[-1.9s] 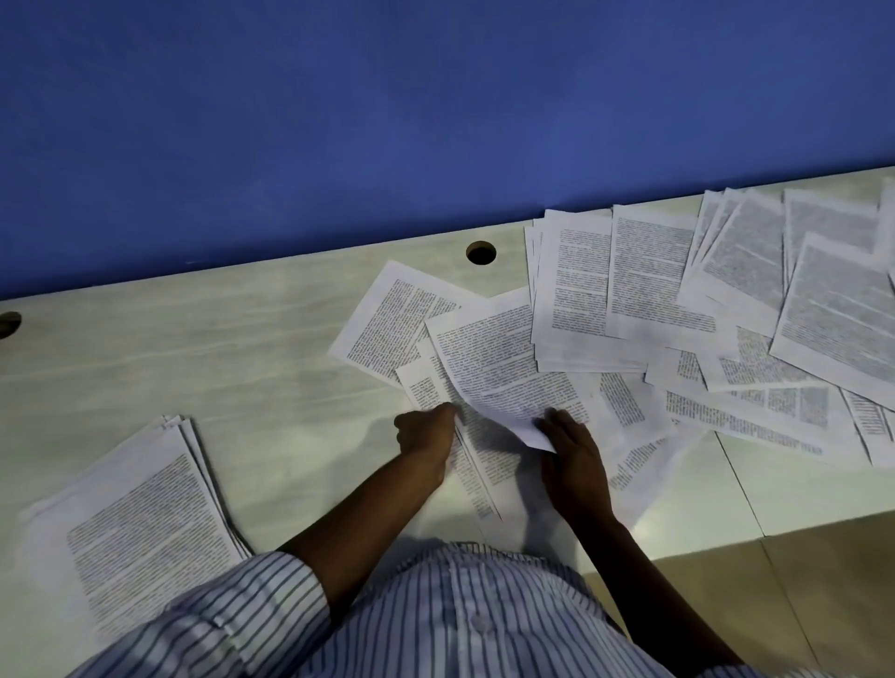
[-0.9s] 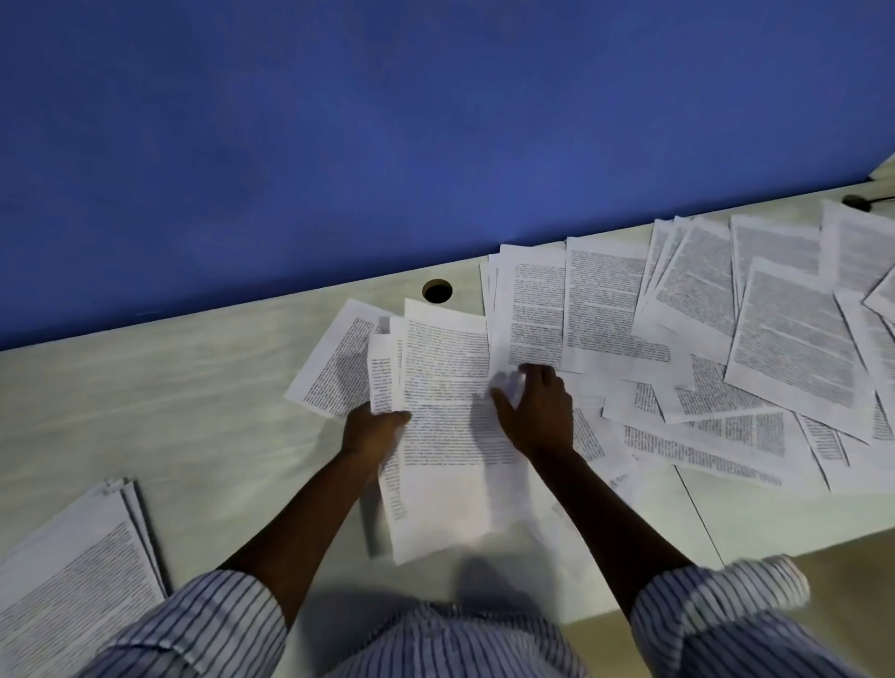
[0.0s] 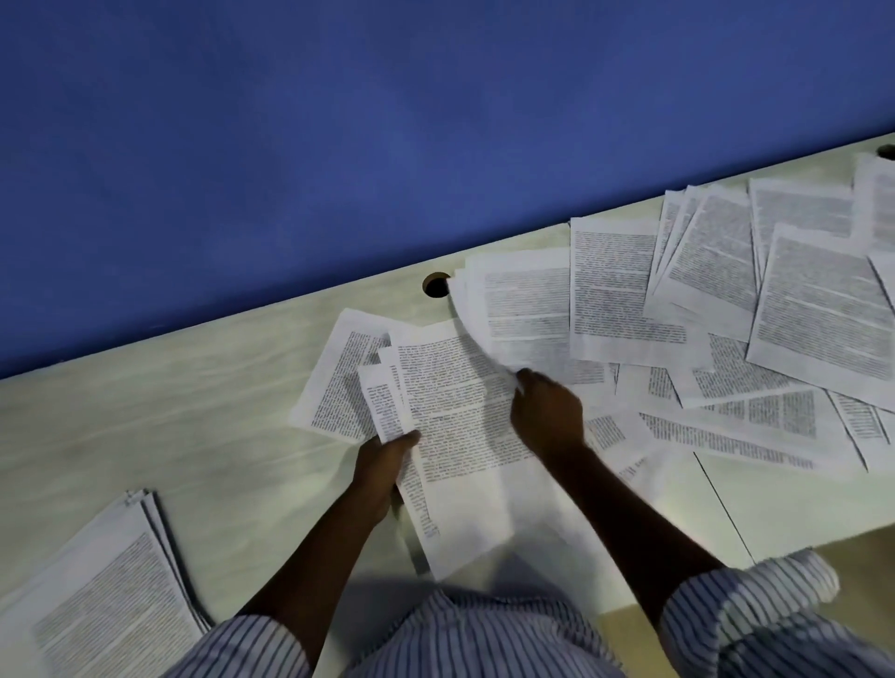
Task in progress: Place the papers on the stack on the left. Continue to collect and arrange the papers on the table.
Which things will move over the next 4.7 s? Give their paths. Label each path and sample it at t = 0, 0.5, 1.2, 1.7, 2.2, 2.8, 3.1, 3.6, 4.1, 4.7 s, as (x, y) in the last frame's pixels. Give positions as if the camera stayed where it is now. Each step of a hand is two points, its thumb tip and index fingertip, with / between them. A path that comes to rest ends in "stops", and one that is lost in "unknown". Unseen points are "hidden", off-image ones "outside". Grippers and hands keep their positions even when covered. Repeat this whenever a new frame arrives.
bunch of printed papers: (461, 433) (469, 423) (380, 436) (241, 441) (168, 528) (140, 613) (145, 641) (126, 627) stops
bunch of printed papers: (340, 377) (340, 377) (340, 377) (340, 377) (340, 377) (340, 377) (340, 377) (340, 377) (373, 422) (414, 398)
left hand: (421, 438)/(418, 425) (422, 460)/(409, 436) (295, 510)/(293, 478) (146, 555)/(123, 527) outside/(10, 595) outside outside (198, 569)/(206, 551) (389, 482)/(376, 459) (478, 458)/(441, 437)
right hand: (523, 395)/(521, 390) (459, 490)/(465, 482) (397, 520)/(397, 491) (308, 510)/(295, 482) (134, 598)/(145, 555) (128, 627)/(125, 604) (192, 614)/(205, 580) (361, 558)/(362, 546) (485, 520)/(499, 501) (535, 433)/(541, 418)

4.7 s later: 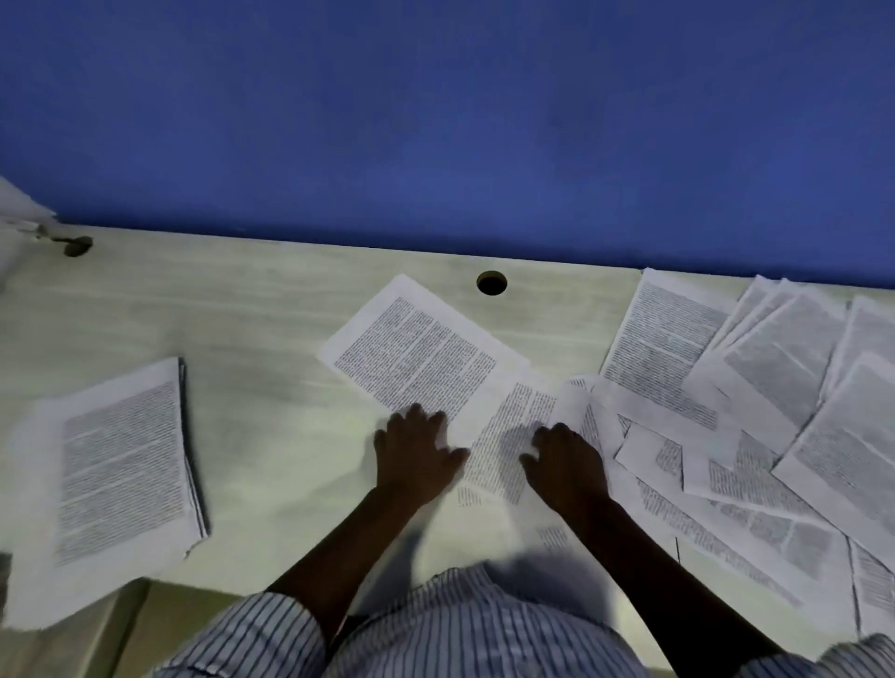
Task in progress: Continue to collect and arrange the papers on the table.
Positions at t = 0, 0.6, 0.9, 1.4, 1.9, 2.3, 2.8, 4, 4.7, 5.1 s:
bunch of printed papers: (427, 370) (438, 373) (465, 405) (498, 445) (522, 494) (536, 505) (591, 587) (511, 601) (549, 521) (521, 419)
left hand: (463, 449)/(437, 419) (399, 345)/(347, 326) (441, 389)/(382, 360) (493, 479)/(450, 441) (479, 476)/(451, 429) (542, 470)/(512, 409) (553, 546)/(530, 493) (491, 529)/(505, 506) (541, 427)/(542, 392) (473, 419)/(484, 401)
right hand: (524, 449)/(536, 438) (536, 450)/(543, 450) (537, 437)/(544, 441) (515, 412)/(536, 365) (582, 486)/(581, 442) (646, 607)/(690, 624) (614, 644)/(632, 653) (553, 648)/(551, 621) (590, 498)/(584, 488) (591, 492)/(590, 469)

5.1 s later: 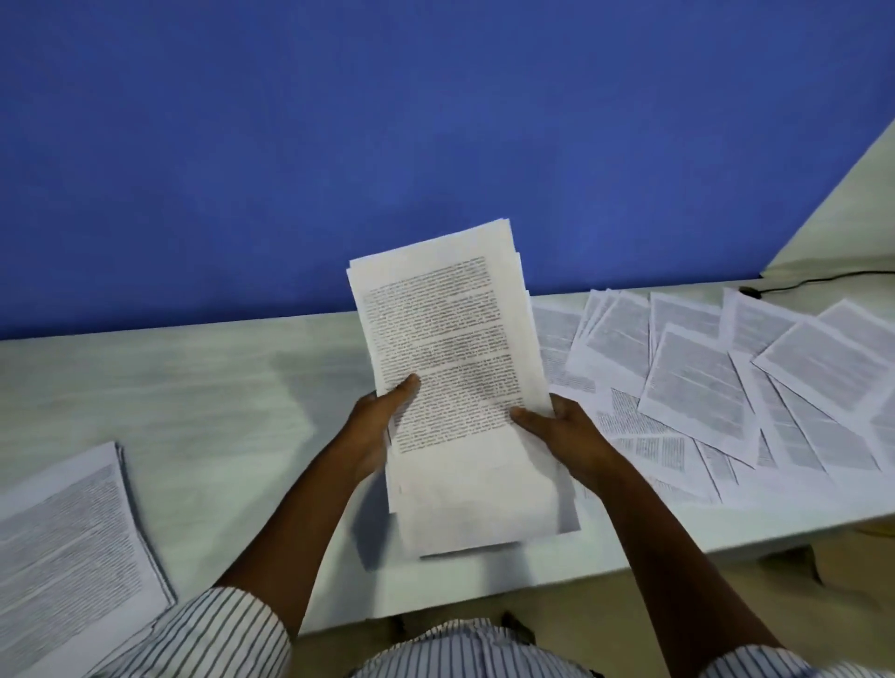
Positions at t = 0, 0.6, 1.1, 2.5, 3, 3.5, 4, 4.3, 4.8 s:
bunch of printed papers: (454, 384) (465, 261) (482, 327) (552, 422) (552, 431) (539, 434) (498, 449) (482, 463) (457, 481)
left hand: (420, 382)/(425, 379) (453, 307)/(441, 284) (469, 345)/(458, 321) (536, 433)/(530, 423) (544, 430)/(542, 432) (521, 452)/(510, 444) (481, 469)/(472, 459) (461, 481)/(451, 472) (437, 503)/(426, 495)
right hand: (512, 411)/(509, 402) (568, 368)/(542, 369) (563, 370)/(560, 362) (635, 406)/(672, 396) (628, 438)/(614, 434) (624, 514)/(647, 482) (621, 499)/(641, 482) (578, 493)/(601, 468) (597, 476)/(595, 458)

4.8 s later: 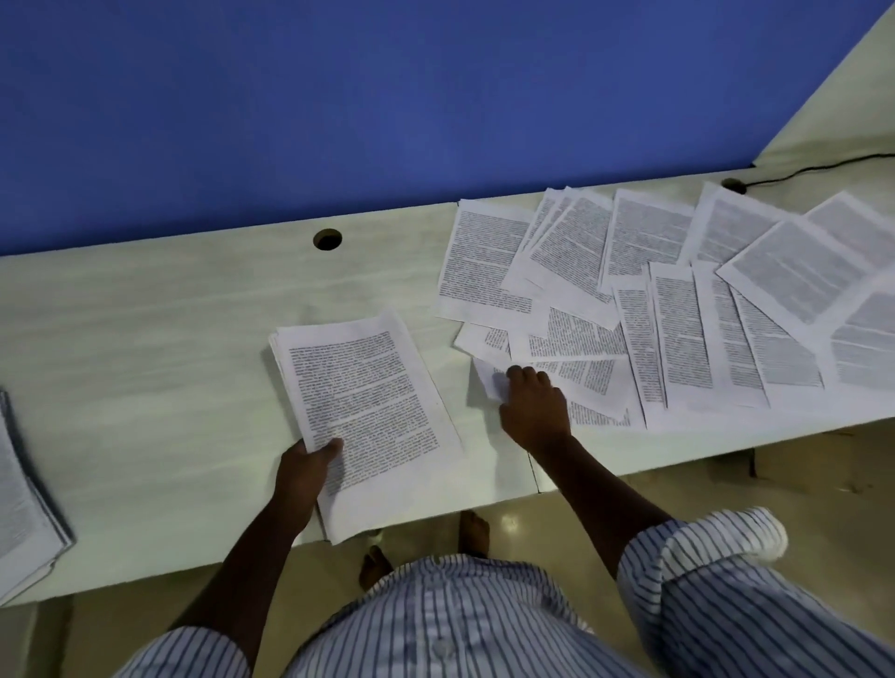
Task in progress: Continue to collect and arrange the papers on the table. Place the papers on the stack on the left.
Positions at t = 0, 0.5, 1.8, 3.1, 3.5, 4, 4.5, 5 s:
bunch of printed papers: (366, 417) (371, 431) (322, 416) (25, 491) outside outside outside hidden
left hand: (340, 442)/(334, 432) (348, 448)/(348, 435) (303, 455)/(298, 439) outside outside outside (116, 443)/(120, 438) (344, 360)/(354, 359)
right hand: (514, 408)/(516, 388) (366, 365)/(367, 379) (393, 391)/(400, 376) (131, 441)/(143, 427) (12, 502)/(15, 492) (37, 523)/(39, 506) (261, 438)/(262, 438) (474, 397)/(472, 392)

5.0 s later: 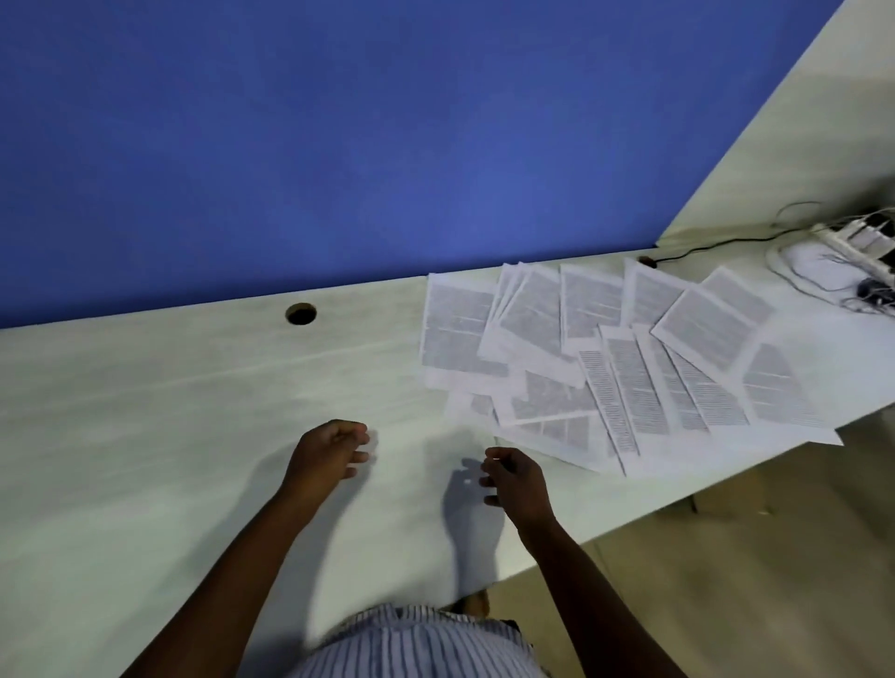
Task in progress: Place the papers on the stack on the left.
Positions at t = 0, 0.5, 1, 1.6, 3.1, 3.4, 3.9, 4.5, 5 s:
bunch of printed papers: (632, 389) (632, 389) (632, 389) (628, 379) (582, 425) (579, 429) (573, 412) (551, 391) (545, 394)
left hand: (358, 436)/(367, 434) (538, 391)/(540, 394) (573, 387)/(573, 385) (576, 412)/(566, 401) (565, 409)/(556, 402) (571, 398)/(564, 392) (560, 408)/(549, 402) (559, 384)/(525, 392) (540, 393)/(517, 395)
right hand: (489, 463)/(485, 458) (611, 410)/(632, 397) (609, 414)/(640, 394) (655, 409)/(647, 401) (659, 405)/(655, 397) (631, 407)/(610, 397) (635, 373)/(632, 369) (608, 329)/(622, 317) (605, 331)/(623, 313)

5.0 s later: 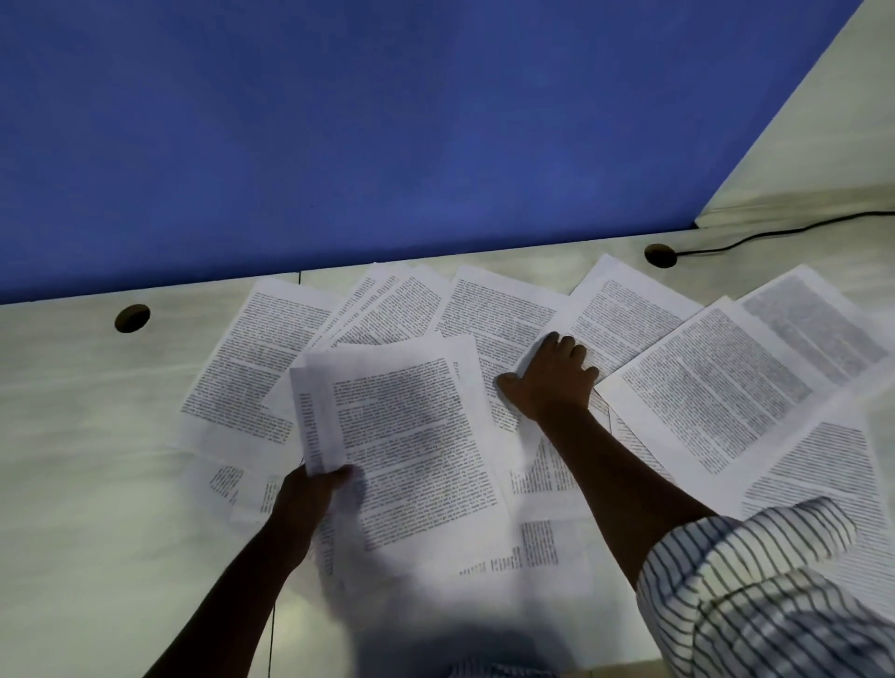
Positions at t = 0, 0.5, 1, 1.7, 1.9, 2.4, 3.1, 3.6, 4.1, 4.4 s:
bunch of printed papers: (408, 454) (409, 453) (413, 458) (383, 482) (334, 462) (170, 443) outside outside outside outside
left hand: (357, 469)/(343, 460) (358, 467)/(344, 456) (330, 441)/(350, 446) (352, 528)/(360, 496) (292, 528)/(300, 499) (125, 526)/(95, 484) outside outside outside outside
right hand: (507, 378)/(554, 348) (549, 359)/(559, 347) (385, 517)/(382, 470) (402, 473)/(407, 449) (403, 474)/(400, 458) (304, 439)/(312, 424) outside outside outside outside

